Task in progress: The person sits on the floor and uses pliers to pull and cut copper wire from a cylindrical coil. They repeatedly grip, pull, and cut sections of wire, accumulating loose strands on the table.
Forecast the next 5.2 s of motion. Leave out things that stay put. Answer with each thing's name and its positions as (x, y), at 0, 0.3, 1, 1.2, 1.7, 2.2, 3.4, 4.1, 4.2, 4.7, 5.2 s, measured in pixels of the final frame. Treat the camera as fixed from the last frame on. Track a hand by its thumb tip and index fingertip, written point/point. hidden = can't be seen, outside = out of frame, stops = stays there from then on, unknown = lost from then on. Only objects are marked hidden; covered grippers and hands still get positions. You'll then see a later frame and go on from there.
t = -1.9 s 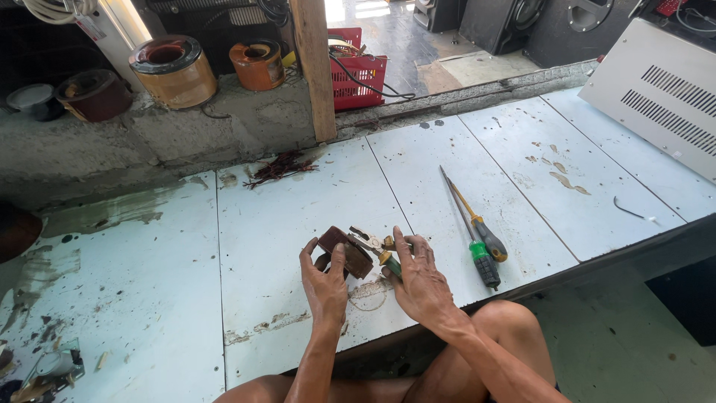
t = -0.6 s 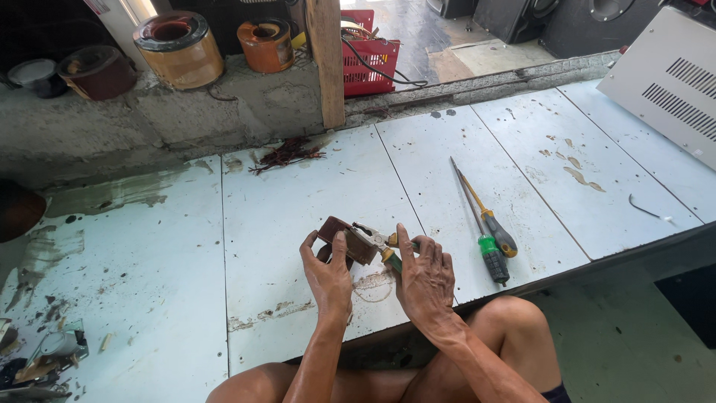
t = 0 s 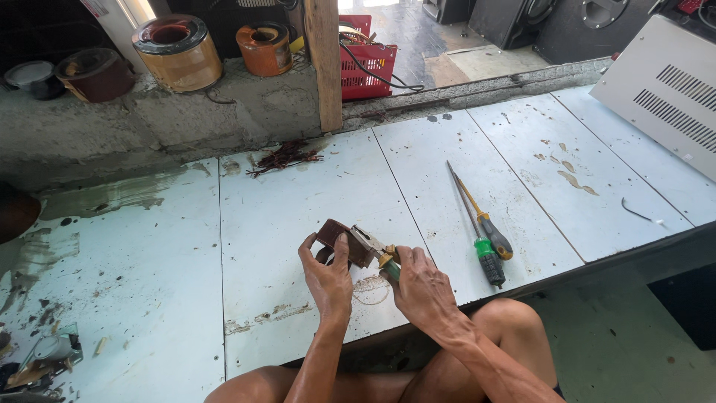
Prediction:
green and yellow combination pliers: (378, 250) (390, 262) (366, 273) (365, 277) (355, 281) (365, 278) (375, 275) (360, 283) (357, 284) (353, 281) (373, 266)
left hand: (340, 235)/(314, 233) (354, 238)/(325, 227) (330, 239)/(320, 228) (330, 239)/(324, 231) (323, 240)/(320, 234) (327, 241)/(324, 236) (339, 242)/(327, 238) (318, 243)/(321, 243) (316, 243)/(319, 243) (309, 249)/(318, 252) (313, 243)/(321, 245)
right hand: (385, 273)/(394, 255) (391, 280)/(394, 277) (367, 291)/(374, 309) (371, 293)/(358, 309) (364, 297)/(341, 308) (372, 297)/(353, 303) (370, 299)/(381, 277) (355, 305)/(368, 317) (354, 304)/(365, 317) (360, 297)/(340, 308) (374, 289)/(385, 304)

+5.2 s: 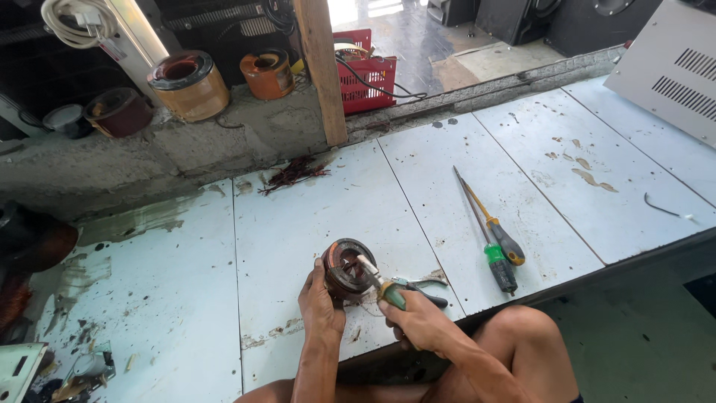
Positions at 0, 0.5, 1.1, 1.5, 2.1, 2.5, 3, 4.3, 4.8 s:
reddish-brown cylindrical coil: (348, 268) (363, 263) (366, 263) (364, 262) (363, 263) (363, 264) (356, 265) (365, 268) (364, 268)
green and yellow combination pliers: (378, 281) (438, 268) (452, 268) (445, 259) (457, 281) (442, 249) (472, 238) stops
small dark-handled wire cutters: (414, 285) (414, 285) (414, 285) (414, 285) (414, 285) (414, 285) (408, 284) (390, 261) (388, 259)
short piece of copper wire: hidden (429, 249) (457, 253) (429, 255) (421, 269) stops
left hand: (320, 260)/(329, 261) (349, 251)/(343, 244) (353, 248)/(345, 239) (351, 250)/(343, 240) (349, 250)/(341, 239) (347, 256)/(345, 243) (337, 259)/(339, 247) (347, 259)/(353, 241) (346, 258)/(353, 241)
right hand: (380, 304)/(392, 319) (427, 288)/(418, 298) (447, 288)/(450, 290) (464, 266)/(463, 273) (482, 283)/(480, 291) (454, 257)/(457, 259) (413, 298)/(422, 285) (404, 258)/(396, 259) (394, 261)/(390, 255)

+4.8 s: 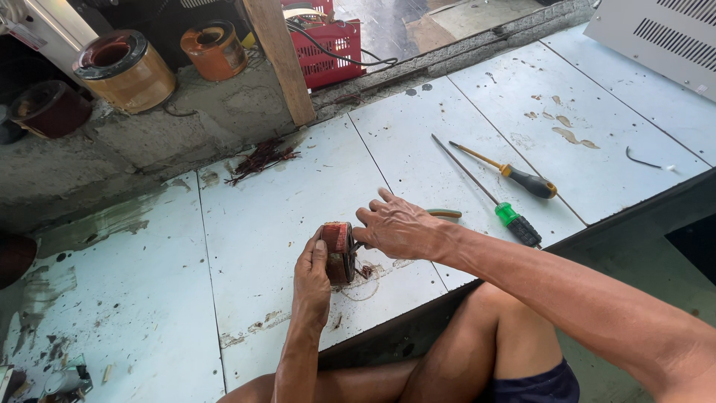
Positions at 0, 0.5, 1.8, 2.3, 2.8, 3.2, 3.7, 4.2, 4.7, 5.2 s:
small dark-handled wire cutters: (359, 243) (360, 244) (357, 240) (361, 241) (386, 261) (395, 258) stops
short piece of copper wire: (362, 272) (362, 272) (362, 272) (362, 272) (362, 272) (340, 309) (349, 324) (362, 322) (416, 305) (215, 197)
left hand: (316, 245)/(324, 226) (319, 245)/(324, 226) (318, 243)/(323, 224) (318, 243)/(324, 224) (321, 242)/(315, 227) (320, 238)/(313, 228) (319, 281)/(320, 286) (342, 298)/(343, 305) (339, 304)/(348, 300) (246, 231)/(248, 234)
right hand: (367, 243)/(363, 237) (349, 240)/(374, 233) (367, 231)/(365, 226) (372, 230)/(382, 231) (389, 266)/(392, 242) (358, 297)/(354, 296) (358, 282)/(359, 289) (353, 297)/(343, 288) (357, 298)/(363, 308) (474, 191)/(495, 156)

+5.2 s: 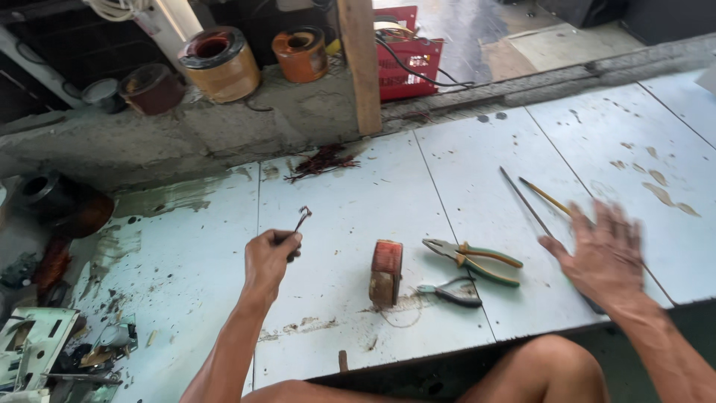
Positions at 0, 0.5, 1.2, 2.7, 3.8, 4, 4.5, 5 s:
reddish-brown cylindrical coil: (386, 273) (386, 273) (386, 273) (388, 274) (392, 292) (389, 286) stops
small dark-handled wire cutters: (441, 291) (441, 291) (441, 291) (442, 293) (436, 309) (418, 328) (408, 323) (408, 317)
yellow and gray screwdriver: (559, 206) (545, 239) (495, 243) (513, 238) stops
green and black screwdriver: (563, 251) (557, 296) (501, 265) (544, 281) stops
short piece of copper wire: (302, 218) (302, 176) hidden hidden hidden hidden hidden hidden
left hand: (299, 237)/(300, 239) (296, 187)/(298, 191) (299, 166)/(292, 167) (382, 255)/(376, 245) (380, 285)/(356, 264) (375, 272)/(358, 249) (367, 262)/(367, 246) (369, 262)/(372, 248)
right hand: (542, 240)/(572, 206) (537, 261)/(546, 238) (494, 259)/(501, 229) (463, 268)/(457, 247) (436, 312)/(418, 311) (415, 336)/(408, 355) (405, 332)/(391, 336) (408, 324)/(395, 333)

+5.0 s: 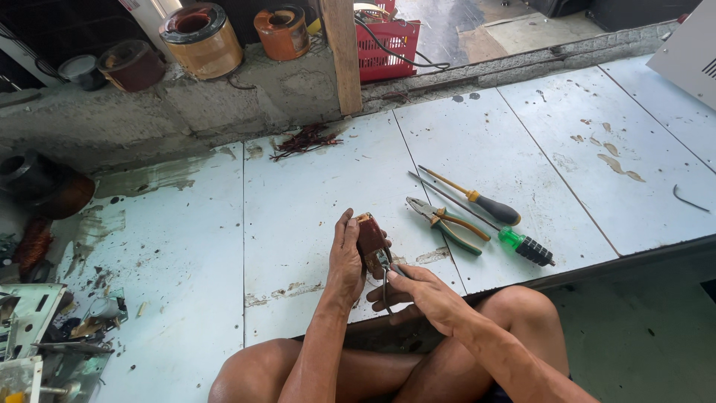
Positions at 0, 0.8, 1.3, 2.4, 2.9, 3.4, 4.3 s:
small dark-handled wire cutters: (387, 266) (392, 267) (390, 264) (402, 258) (416, 227) (373, 263) (391, 264)
right hand: (387, 271)/(376, 281) (395, 271)/(381, 280) (391, 271)/(378, 276) (394, 263)/(401, 260) (407, 238)/(403, 239) (371, 271)/(368, 261) (389, 270)/(388, 281)

